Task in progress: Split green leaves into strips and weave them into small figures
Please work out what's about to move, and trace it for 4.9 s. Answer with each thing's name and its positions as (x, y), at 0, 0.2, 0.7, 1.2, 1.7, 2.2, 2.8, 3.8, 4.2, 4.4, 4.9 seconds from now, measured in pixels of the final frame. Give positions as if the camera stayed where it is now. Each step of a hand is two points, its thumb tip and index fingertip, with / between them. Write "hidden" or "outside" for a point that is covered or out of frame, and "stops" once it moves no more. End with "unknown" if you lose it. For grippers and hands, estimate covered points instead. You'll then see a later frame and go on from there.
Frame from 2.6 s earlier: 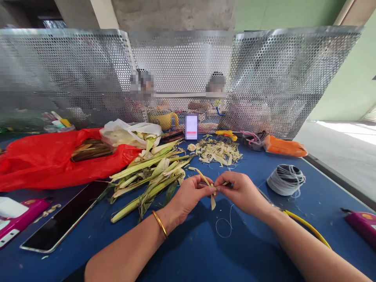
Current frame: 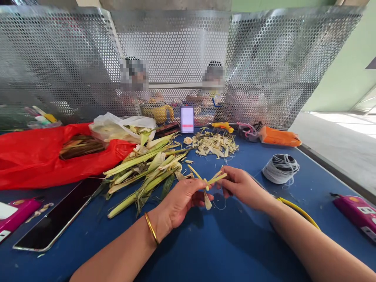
small woven leaf figure: (207, 185) (208, 186) (200, 176) (199, 175) (208, 183) (206, 187) (209, 181) (202, 175) (204, 177) (206, 179) (210, 181)
thin white thread: (221, 206) (223, 207) (223, 200) (225, 189) (221, 194) hidden hidden (205, 189) hidden hidden hidden
left hand: (209, 182)/(211, 186) (211, 185)/(214, 188) (200, 177)/(203, 177) (199, 174)/(201, 174) (209, 183)/(212, 185) (209, 188)/(210, 194) (211, 182)/(213, 189) (205, 178)/(205, 185) (207, 179)/(208, 186) (207, 183)/(207, 190) (211, 182)/(211, 188)
right hand: (217, 182)/(219, 184) (217, 185)/(218, 183) (220, 171)/(222, 174) (218, 174)/(224, 182) (216, 178)/(219, 183) (220, 181)/(221, 187) (212, 184)/(218, 190) (215, 194)/(210, 201) (212, 205)/(206, 217) (213, 206)/(209, 218) (221, 173)/(225, 179)

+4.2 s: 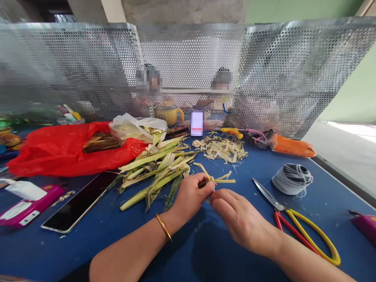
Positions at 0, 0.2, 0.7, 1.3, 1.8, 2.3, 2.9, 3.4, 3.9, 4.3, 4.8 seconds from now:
small woven leaf figure: (212, 180) (213, 183) (218, 184) (222, 205) (211, 179) (214, 180) (221, 194) (214, 195) (209, 178) (220, 203) (213, 183)
left hand: (214, 182)/(215, 189) (214, 186)/(214, 193) (219, 184)/(218, 191) (219, 207)/(217, 211) (210, 183)/(210, 190) (217, 183)/(216, 189) (222, 198)/(220, 201) (213, 199)/(211, 205) (213, 180)/(212, 187) (221, 207)/(217, 212) (215, 186)/(214, 193)
right hand: (219, 208)/(212, 219) (220, 209)/(216, 220) (229, 177)/(233, 183) (225, 186)/(229, 194) (221, 196)/(223, 205) (219, 185)/(225, 194) (224, 187)/(231, 195) (224, 193)/(224, 201) (216, 189)/(221, 199) (226, 193)/(228, 201) (219, 191)/(219, 201)

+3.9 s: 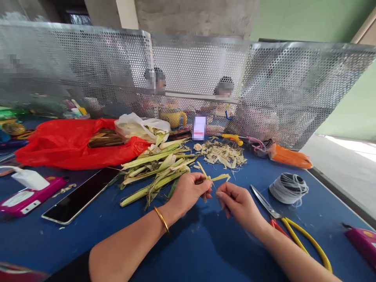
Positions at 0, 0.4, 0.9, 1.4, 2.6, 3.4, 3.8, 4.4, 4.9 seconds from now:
small woven leaf figure: (209, 180) (219, 205) (212, 186) (219, 202) (214, 187) (220, 196) (215, 187) (210, 182) (215, 189)
thin white thread: (215, 190) hidden hidden hidden hidden hidden hidden (222, 184) hidden
left hand: (213, 183)/(212, 189) (220, 209)/(216, 214) (214, 189)/(213, 196) (220, 206)/(217, 209) (217, 188)/(216, 195) (223, 197)/(220, 202) (219, 189)/(218, 194) (211, 181)/(212, 182) (215, 187)/(217, 189)
right hand: (216, 191)/(219, 201) (225, 196)/(226, 205) (218, 194)/(218, 204) (219, 199)/(223, 207) (216, 192)/(220, 201) (221, 197)/(225, 203) (217, 190)/(221, 201) (226, 182)/(226, 187) (212, 197)/(215, 203)

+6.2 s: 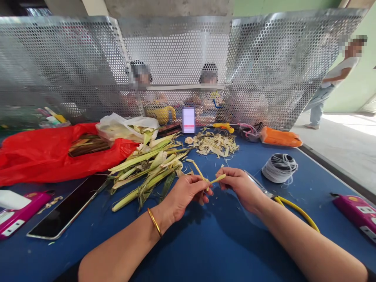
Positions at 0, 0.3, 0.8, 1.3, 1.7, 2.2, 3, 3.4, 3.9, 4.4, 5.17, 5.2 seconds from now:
small woven leaf figure: (207, 183) (203, 182) (206, 186) (199, 178) (198, 177) (199, 163) (195, 159) (198, 162) (201, 163) stops
scissors with red and yellow handles: (276, 200) (276, 200) (276, 200) (276, 200) (274, 202) (272, 190) (222, 175) stops
left hand: (211, 183)/(211, 187) (207, 182)/(206, 186) (213, 183)/(211, 190) (203, 176)/(203, 182) (203, 175)/(202, 180) (203, 161)/(203, 164) (193, 156)/(196, 160) (197, 159)/(201, 163) (201, 162)/(204, 164) stops
right hand: (216, 179)/(218, 183) (218, 170)/(216, 171) (213, 182)/(209, 190) (246, 180)/(240, 171) (285, 217)/(271, 194) (260, 198)/(249, 181) (218, 183)/(221, 188) (216, 181)/(219, 186) (214, 184)/(216, 187) stops

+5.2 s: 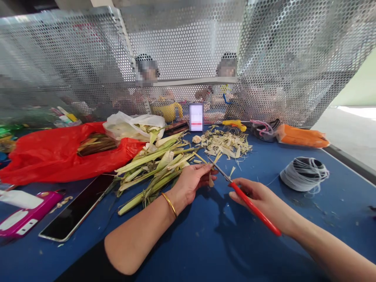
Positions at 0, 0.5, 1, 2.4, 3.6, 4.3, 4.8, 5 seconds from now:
small woven leaf figure: (211, 167) (211, 169) (211, 168) (212, 177) (200, 158) (202, 162) stops
left hand: (213, 164)/(215, 169) (212, 165)/(215, 170) (211, 164)/(214, 168) (216, 169)/(216, 172) (198, 152)/(198, 153) (205, 155)/(202, 157) stops
right hand: (227, 197)/(230, 197) (225, 197)/(228, 201) (224, 193)/(233, 199) (235, 193)/(235, 196) (237, 205)/(229, 180) (238, 198)/(232, 179) (235, 195)/(233, 176) (236, 195)/(233, 175)

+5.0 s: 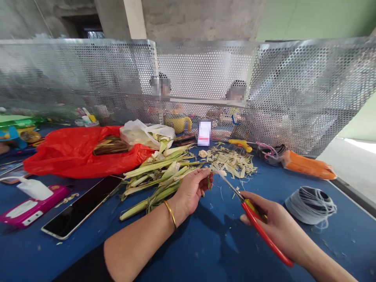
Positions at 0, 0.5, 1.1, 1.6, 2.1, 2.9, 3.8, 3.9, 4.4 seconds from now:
small woven leaf figure: (209, 179) (210, 180) (208, 178) (214, 181) (226, 187) (241, 206) hidden hidden hidden
scissors with red and yellow handles: (247, 208) (247, 210) (250, 205) (232, 228) (231, 223) (236, 227) (236, 227) (236, 227) (228, 226)
left hand: (211, 170)/(210, 172) (211, 171)/(211, 173) (208, 170)/(209, 173) (215, 179)/(214, 177) (227, 189)/(222, 186) (243, 205)/(239, 211) (217, 180)/(218, 184) (216, 180)/(218, 183) (177, 153)/(175, 155)
right hand: (239, 216)/(237, 195) (239, 217)/(234, 200) (242, 210)/(239, 200) (240, 237)/(224, 217) (239, 225)/(234, 219) (240, 205)/(241, 212) (263, 179)/(252, 185) (253, 189)/(246, 192) (253, 235)/(230, 214)

